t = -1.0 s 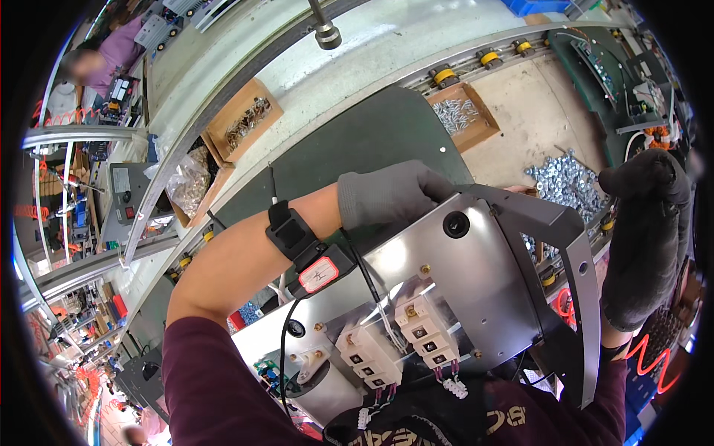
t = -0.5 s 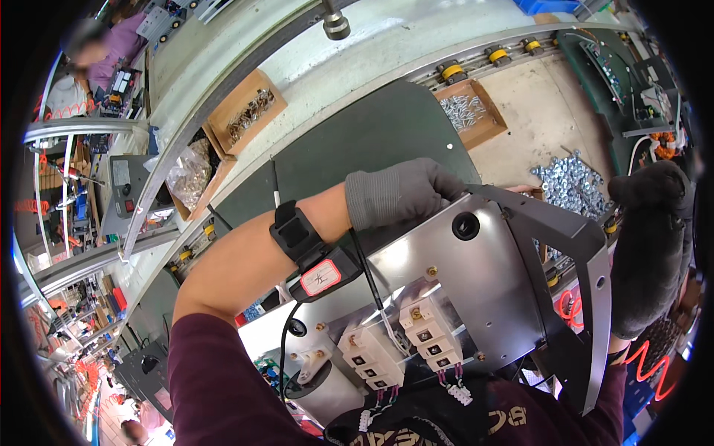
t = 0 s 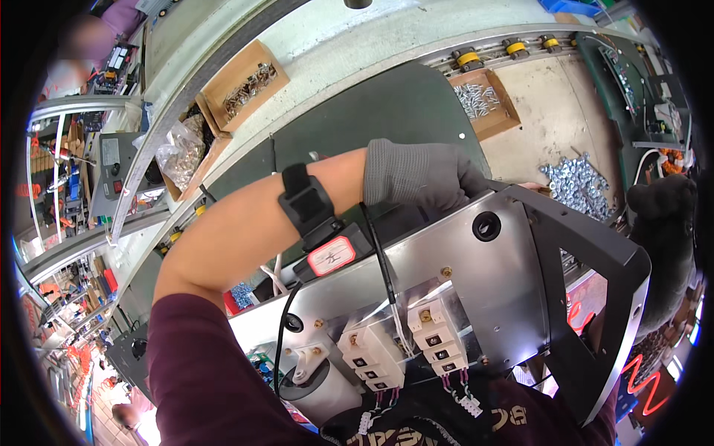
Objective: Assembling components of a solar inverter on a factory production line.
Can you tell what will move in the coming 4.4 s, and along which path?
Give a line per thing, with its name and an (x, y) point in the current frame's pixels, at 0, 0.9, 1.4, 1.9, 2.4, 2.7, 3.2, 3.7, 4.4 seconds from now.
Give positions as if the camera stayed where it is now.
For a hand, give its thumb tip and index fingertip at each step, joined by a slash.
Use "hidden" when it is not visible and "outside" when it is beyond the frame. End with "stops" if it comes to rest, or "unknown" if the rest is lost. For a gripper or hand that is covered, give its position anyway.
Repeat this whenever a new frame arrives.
metal inverter chassis with dark end panel: (430, 312) (423, 307) (423, 307) (424, 306) (426, 307) (421, 308) (423, 308) (418, 314) (406, 398)
left hand: (477, 218)/(481, 212) (470, 218)/(468, 217) (475, 216)/(470, 217) (476, 220)/(482, 220) (477, 221)/(473, 225) (467, 229)/(459, 226) (474, 230)/(464, 235) (462, 199)/(464, 192) (496, 265)/(442, 228)
right hand: (686, 209)/(672, 191) (682, 234)/(669, 178) (629, 196)/(611, 166) (597, 184)/(581, 163) (594, 182)/(576, 162) (594, 183)/(576, 163) (581, 184)/(562, 165) (662, 233)/(652, 201) (579, 421)/(620, 369)

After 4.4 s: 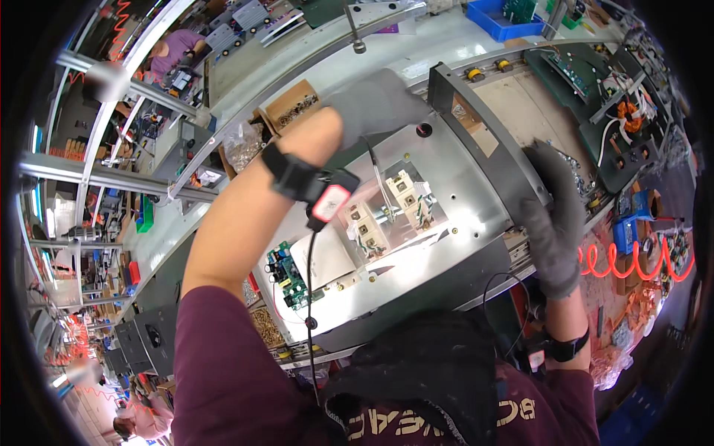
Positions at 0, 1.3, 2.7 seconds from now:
metal inverter chassis with dark end panel: (385, 217) (370, 238) (472, 166)
left hand: (417, 121)/(395, 122) (296, 306)/(278, 289) (397, 271)/(393, 252)

